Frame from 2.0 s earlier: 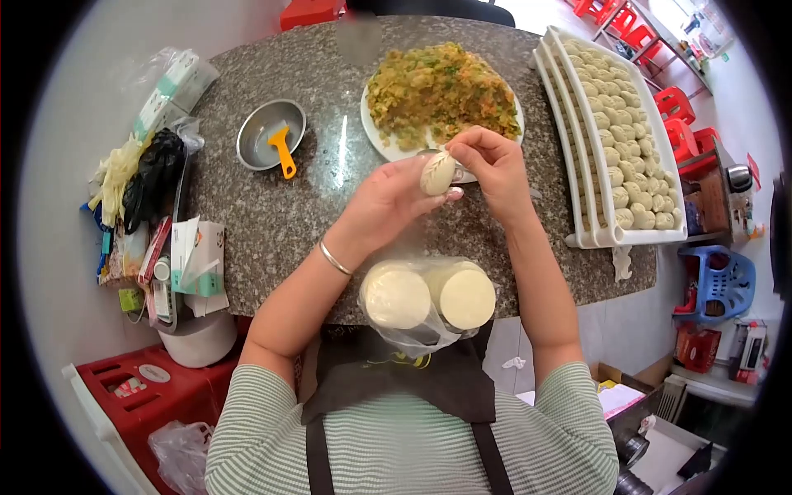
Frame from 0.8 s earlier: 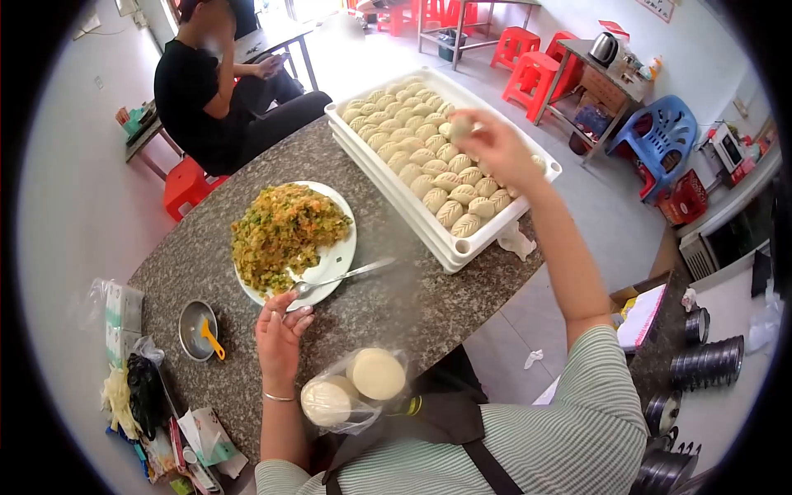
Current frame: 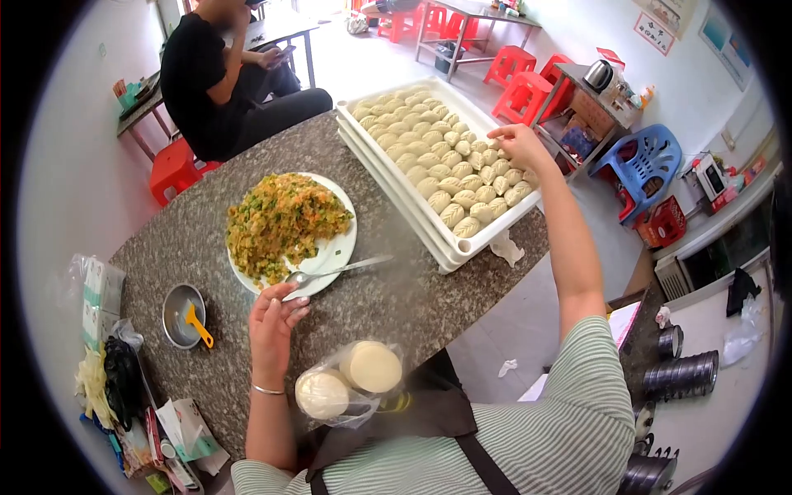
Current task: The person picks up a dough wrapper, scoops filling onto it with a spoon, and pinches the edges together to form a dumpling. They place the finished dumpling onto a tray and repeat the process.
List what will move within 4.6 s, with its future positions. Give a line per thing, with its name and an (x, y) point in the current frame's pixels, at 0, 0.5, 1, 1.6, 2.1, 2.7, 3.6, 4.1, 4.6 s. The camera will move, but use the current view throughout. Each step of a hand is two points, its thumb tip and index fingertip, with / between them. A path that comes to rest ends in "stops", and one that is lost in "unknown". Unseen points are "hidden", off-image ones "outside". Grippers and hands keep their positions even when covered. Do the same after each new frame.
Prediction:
metal spoon: (334, 271) (334, 271) (334, 271) (293, 257) (304, 293) (308, 287) (290, 299) (311, 266) hidden
dumpling dough wrapper: (374, 366) (374, 366) (377, 375) (284, 335) (279, 308) (281, 310) (262, 313) (255, 290) (272, 276)
left hand: (274, 298)/(283, 284) (347, 371)/(344, 350) (351, 387)/(351, 371) (263, 338)/(272, 324) (254, 312)/(269, 292) (260, 316)/(269, 295) (234, 312)/(253, 292) (256, 300)/(253, 279) (263, 291)/(256, 270)
right hand: (502, 143)/(490, 138) (375, 341)/(364, 330) (371, 365)/(369, 359) (318, 271)/(303, 263) (333, 309)/(323, 301) (340, 301)/(328, 293) (329, 310)/(310, 301) (343, 279)/(332, 271) (285, 278)/(280, 270)

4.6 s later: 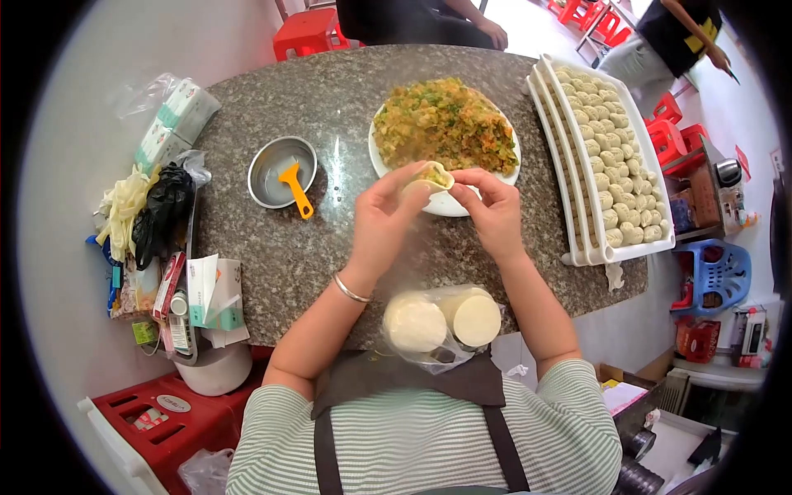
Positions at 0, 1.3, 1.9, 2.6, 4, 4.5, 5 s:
dumpling dough wrapper: (433, 178) (430, 186) (432, 194) (437, 194) (440, 204) stops
left hand: (427, 190)/(425, 164) (421, 193)/(420, 178) (423, 200)/(421, 183) (425, 198)/(423, 185) (424, 203)/(424, 193) (431, 207)/(433, 193) (428, 203)/(429, 197)

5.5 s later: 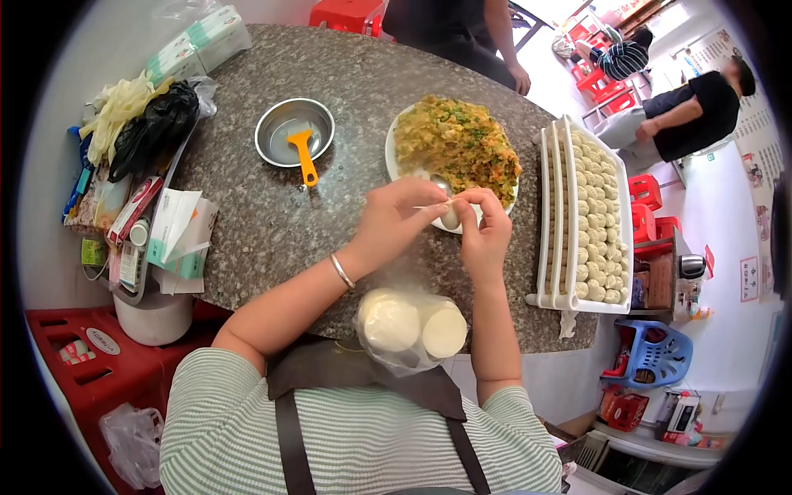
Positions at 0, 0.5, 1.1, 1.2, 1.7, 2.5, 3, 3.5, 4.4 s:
metal spoon: (441, 184) (441, 184) (441, 184) (441, 184) (441, 184) (441, 184) (441, 184) (441, 184) (466, 209)
dumpling dough wrapper: (449, 214) (441, 217) (433, 211) (435, 211) (447, 218) (569, 225) (625, 236) hidden hidden
dumpling dough wrapper: (444, 333) (444, 333) (444, 333) (444, 333) (444, 333) (444, 333) (444, 333) (453, 338) (394, 236)
left hand: (441, 209)/(442, 202) (436, 210)/(439, 201) (432, 198)/(435, 194) (434, 202)/(436, 196) (438, 202)/(457, 208) (463, 246)/(475, 227) (450, 324)/(458, 316) (462, 329)/(466, 324) (389, 227)/(403, 217)
right hand: (459, 203)/(459, 201) (451, 204)/(452, 202) (445, 198)/(449, 200) (447, 198)/(450, 200) (465, 202)/(458, 190) (556, 241)/(568, 214) (630, 240)/(625, 230) (559, 253)/(565, 236) (488, 241)/(485, 226)

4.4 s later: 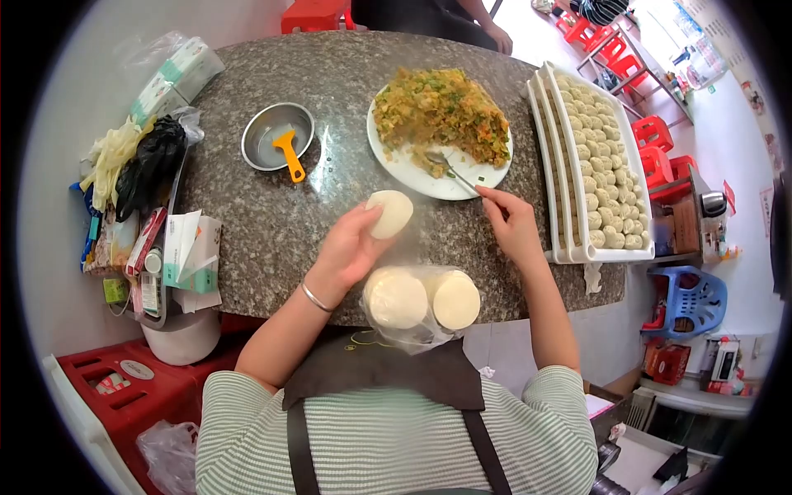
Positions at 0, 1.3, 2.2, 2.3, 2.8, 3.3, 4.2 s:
metal spoon: (458, 174) (469, 190) (435, 207) (432, 208) (431, 189) (460, 168) (448, 145)
dumpling dough wrapper: (390, 214) (396, 190) (406, 197) (400, 198) (397, 176) (409, 161) (432, 168)
left hand: (379, 205)/(393, 193) (378, 172)/(399, 168) (382, 181)/(407, 176) (378, 181)/(401, 178) (374, 159)/(400, 155) (404, 161)/(413, 145) (416, 176)/(420, 158)
right hand: (487, 202)/(481, 188) (485, 226)/(479, 211) (464, 243)/(458, 226) (463, 241)/(455, 224) (475, 227)/(464, 207) (491, 215)/(483, 198) (446, 171)/(443, 163)

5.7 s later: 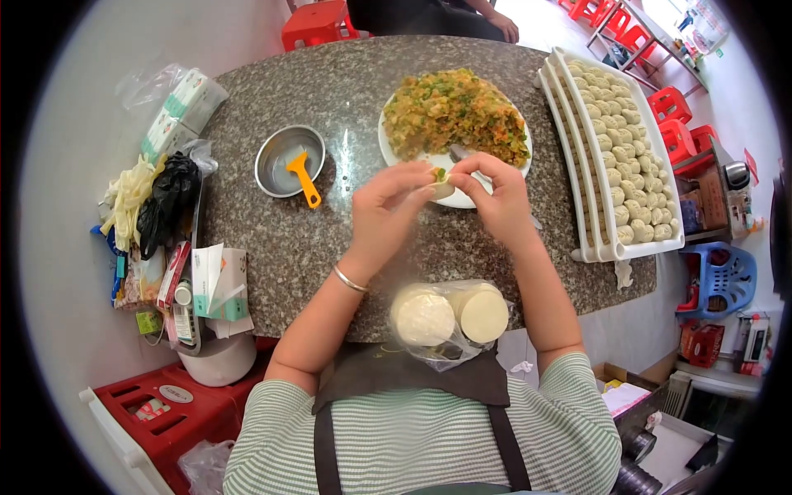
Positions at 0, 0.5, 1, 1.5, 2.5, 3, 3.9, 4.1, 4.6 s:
left hand: (428, 190)/(432, 177) (431, 194)/(432, 178) (430, 194)/(428, 179) (429, 195)/(429, 185) (418, 196)/(413, 182) (423, 205)/(418, 184) (432, 200)/(434, 187) (432, 195)/(429, 181) (435, 200)/(432, 180)

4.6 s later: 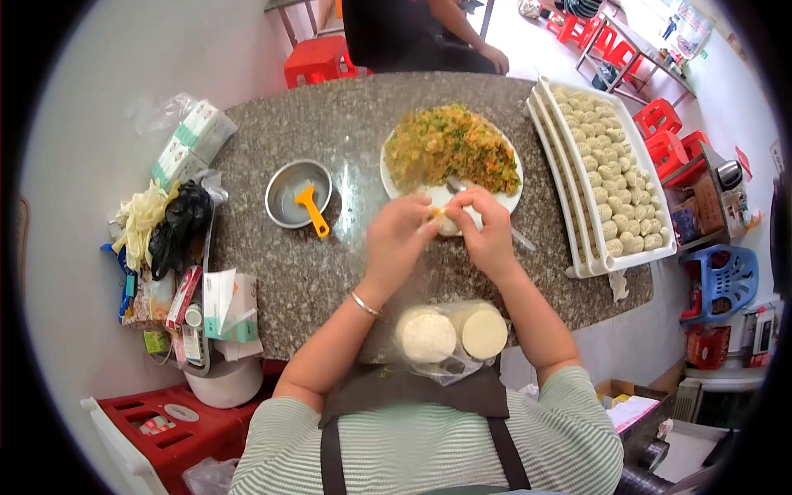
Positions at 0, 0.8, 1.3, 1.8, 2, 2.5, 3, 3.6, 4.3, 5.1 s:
left hand: (434, 227)/(430, 209) (431, 226)/(430, 215) (434, 226)/(430, 215) (431, 218)/(421, 198) (425, 215)/(421, 202) (410, 206)/(413, 190) (418, 216)/(419, 197) (416, 219)/(409, 193) (429, 234)/(435, 212) (427, 227)/(426, 214)

